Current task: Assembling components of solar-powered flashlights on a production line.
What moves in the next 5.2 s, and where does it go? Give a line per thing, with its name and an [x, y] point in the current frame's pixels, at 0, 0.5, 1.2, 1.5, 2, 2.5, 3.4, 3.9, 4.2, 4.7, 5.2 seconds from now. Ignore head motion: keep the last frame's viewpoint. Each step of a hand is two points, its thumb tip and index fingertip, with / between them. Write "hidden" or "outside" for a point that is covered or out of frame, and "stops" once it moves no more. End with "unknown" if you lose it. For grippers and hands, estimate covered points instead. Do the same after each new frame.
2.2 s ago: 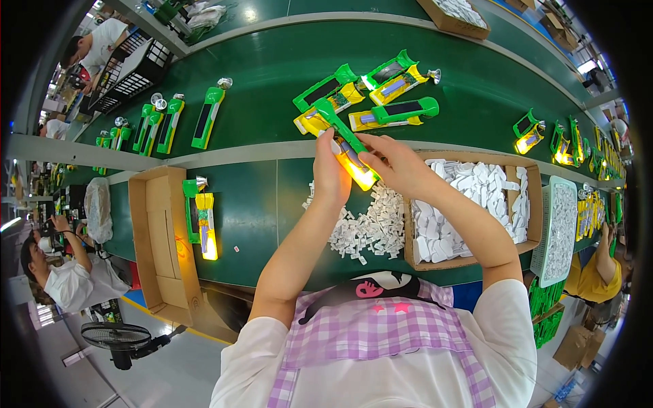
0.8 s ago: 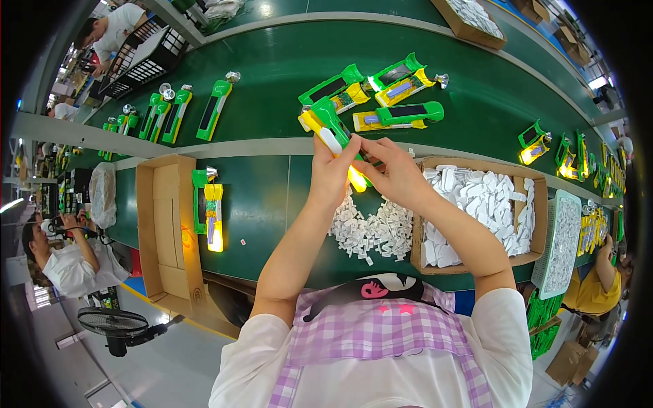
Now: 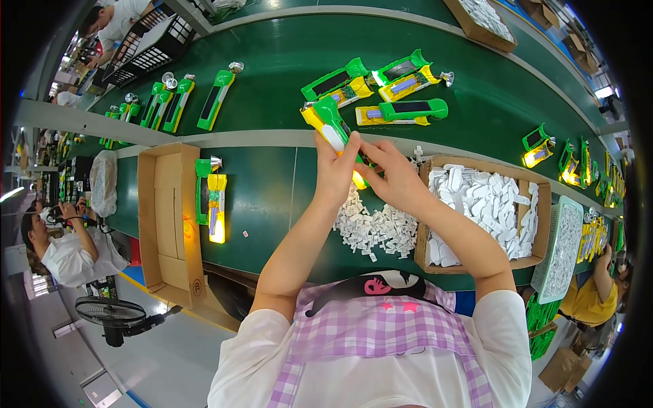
green and yellow solar flashlight: [336, 139] [327, 130] [339, 141] [357, 142] [349, 136] [254, 77] [260, 87] stops
green and yellow solar flashlight: [338, 87] [338, 87] [338, 87] [338, 87] [338, 87] [317, 88] [328, 123] [392, 158] [391, 154] [392, 153] [387, 153]
small white plastic switch: hidden hidden [366, 161] [358, 132] hidden hidden hidden hidden hidden hidden hidden
white oblong plastic cover: hidden hidden hidden hidden hidden hidden hidden hidden [444, 173] [396, 142] [375, 141]
left hand: [354, 134]/[337, 122] [330, 123]/[337, 124] [345, 137]/[341, 126] [361, 147]/[353, 127] [349, 138]/[344, 128] [261, 92]/[245, 76] [324, 107]/[328, 107] [360, 130]/[390, 135] [372, 134]/[386, 134] [382, 135]/[384, 128] [349, 130]/[381, 119]
right hand: [360, 171]/[358, 143] [361, 177]/[360, 175] [375, 163]/[371, 155] [363, 135]/[358, 129] [356, 133]/[359, 127] [350, 86]/[351, 83] [363, 114]/[355, 108] [446, 201]/[446, 195] [448, 180]/[447, 174] [399, 147]/[402, 140] [380, 151]/[390, 147]

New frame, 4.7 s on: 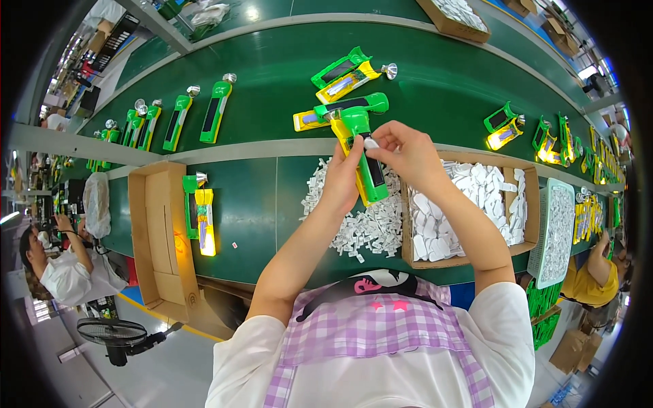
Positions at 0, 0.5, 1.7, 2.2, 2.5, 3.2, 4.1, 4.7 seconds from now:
green and yellow solar flashlight: [363, 155] [356, 156] [353, 147] [348, 147] [325, 156] [326, 149] [315, 147] [319, 143]
white oblong plastic cover: [370, 144] [349, 144] [329, 137] [322, 135] [322, 139] [320, 147] [304, 141] [312, 138]
small white plastic switch: hidden hidden hidden hidden hidden hidden [330, 147] [327, 132]
left hand: [356, 138]/[359, 131] [322, 136]/[354, 122] [336, 131]/[340, 123] [328, 132]/[337, 123] [309, 151]/[324, 130] [323, 138]/[325, 129] [324, 146]/[317, 135] [328, 142]/[318, 132]
right hand: [374, 148]/[377, 141] [356, 153]/[365, 149] [374, 145]/[367, 135] [366, 152]/[360, 138] [344, 186]/[342, 157] [346, 170]/[342, 142] [338, 150]/[336, 144] [335, 131]/[336, 124]

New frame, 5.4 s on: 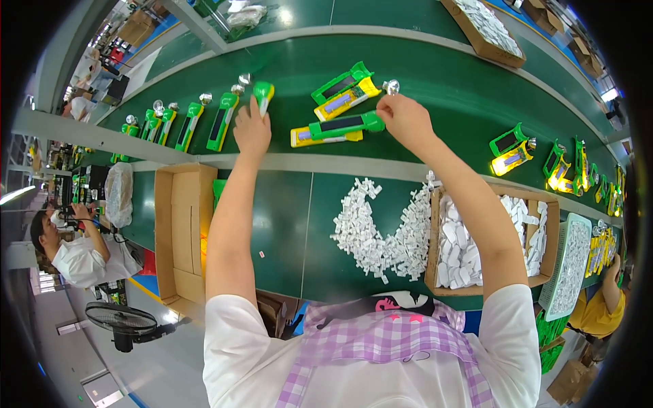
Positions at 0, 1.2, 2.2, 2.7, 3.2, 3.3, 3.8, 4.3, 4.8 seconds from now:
green and yellow solar flashlight: [345, 92] [341, 97] [393, 147] [416, 178] [404, 179] [408, 178] [411, 179] [409, 176] [405, 168]
white oblong plastic cover: hidden hidden hidden hidden [466, 203] [468, 198] [410, 167] [401, 171] [383, 157]
left hand: [271, 114]/[254, 98] [268, 104]/[253, 90] [382, 140]/[391, 140] [399, 164]/[415, 163] [396, 163]/[397, 158] [392, 158]/[402, 155] [379, 154]/[415, 151] [376, 153]/[409, 150] [391, 153]/[395, 147]
right hand: [381, 112]/[382, 108] [372, 109]/[368, 106] [413, 141]/[409, 136] [453, 219]/[455, 210] [467, 215]/[466, 200] [466, 210]/[465, 198] [415, 180]/[419, 170] [408, 182]/[417, 173] [423, 182]/[421, 160]

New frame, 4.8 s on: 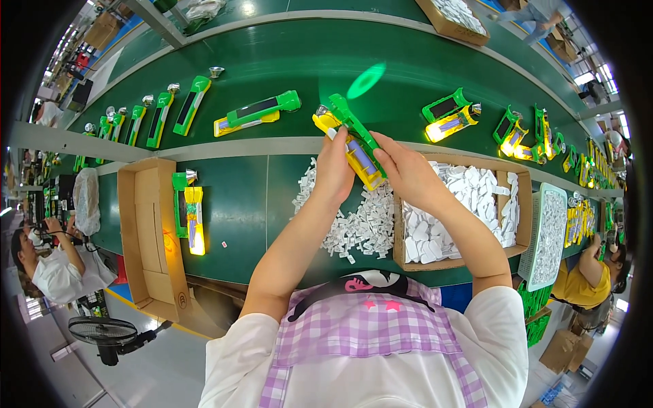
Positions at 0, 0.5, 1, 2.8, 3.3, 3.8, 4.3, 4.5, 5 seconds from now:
green and yellow solar flashlight: [353, 141] [337, 140] [316, 135] [306, 132] [203, 87] [189, 95] stops
green and yellow solar flashlight: [256, 112] [256, 112] [256, 112] [256, 112] [231, 117] [247, 120] [265, 101] [171, 100] [189, 98]
white oblong plastic cover: [333, 133] [329, 138] [316, 137] [302, 131] hidden hidden hidden hidden hidden
left hand: [340, 127]/[346, 122] [346, 130]/[338, 125] [330, 128]/[321, 122] [319, 133]/[307, 124] [214, 94]/[201, 77] [239, 103]/[243, 112] [257, 84]/[278, 91] [171, 84]/[172, 89] [185, 82]/[193, 86]
right hand: [377, 155]/[373, 131] [355, 177]/[353, 140] [343, 178]/[341, 139] [322, 124]/[326, 119] [251, 130]/[251, 123] [270, 116]/[268, 112] [376, 121]/[374, 99] [425, 153]/[423, 136] [442, 173]/[441, 165]

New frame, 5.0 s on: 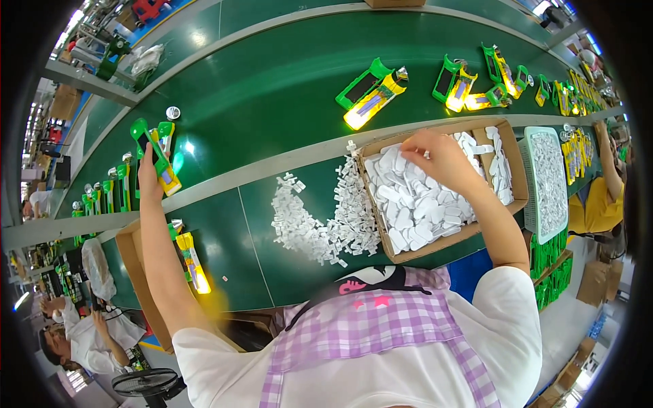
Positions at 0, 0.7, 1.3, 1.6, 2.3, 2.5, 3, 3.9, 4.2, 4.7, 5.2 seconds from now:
green and yellow solar flashlight: [156, 156] [293, 154] [299, 151] [300, 151] [295, 156] [298, 154] [291, 151] [272, 159] [270, 162] [251, 165] [281, 161]
white oblong plastic cover: hidden [362, 153] [330, 134] [307, 143] [298, 153] [292, 151] [277, 147] [275, 151] stops
left hand: [147, 144]/[156, 144] [273, 141]/[302, 133] [298, 138]/[299, 128] [281, 140]/[304, 125] [272, 145]/[301, 125] [291, 140]/[297, 130] [281, 138]/[285, 130] [284, 138]/[274, 135] [280, 141]/[273, 136] [254, 147]/[260, 151] [298, 156]/[283, 140]
right hand: [409, 154]/[406, 146] [367, 160]/[374, 155] [332, 142]/[327, 136] [313, 146]/[304, 135] [306, 153]/[303, 135] [322, 149]/[319, 129] [324, 147]/[317, 134] [311, 170]/[298, 146] [308, 203]/[298, 150] [309, 189]/[308, 180] [295, 148]/[292, 141]

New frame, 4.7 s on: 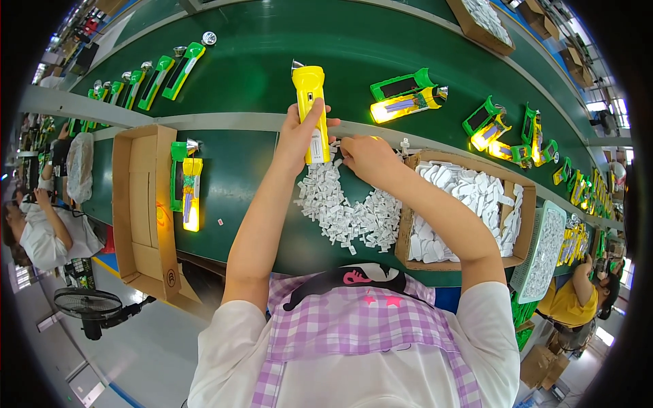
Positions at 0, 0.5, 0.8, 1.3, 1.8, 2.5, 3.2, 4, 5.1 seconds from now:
green and yellow solar flashlight: [311, 114] [347, 125] [350, 125] [342, 103] [249, 69] stops
green and yellow solar flashlight: [405, 97] [405, 97] [405, 97] [405, 97] [391, 92] [408, 136] [394, 136] [386, 134] [361, 122]
white oblong plastic cover: [333, 114] [335, 114] [338, 116] [329, 101] hidden hidden hidden hidden hidden
white oblong plastic cover: hidden hidden hidden hidden hidden hidden [411, 145] [367, 123] [350, 115]
left hand: [319, 98]/[316, 105] [358, 127]/[346, 105] [357, 121]/[348, 107] [346, 109]/[336, 95] [346, 66]/[345, 54] [390, 118]/[404, 130] [377, 116]/[383, 115] [347, 105]/[379, 103] [372, 108]/[364, 103]
right hand: [346, 163]/[347, 154] [365, 119]/[363, 111] [363, 116]/[366, 107] [355, 102]/[366, 100] [416, 105]/[419, 101] [424, 126]/[422, 115] [411, 159]/[417, 156] [390, 125]/[397, 100] [375, 143]/[375, 117]

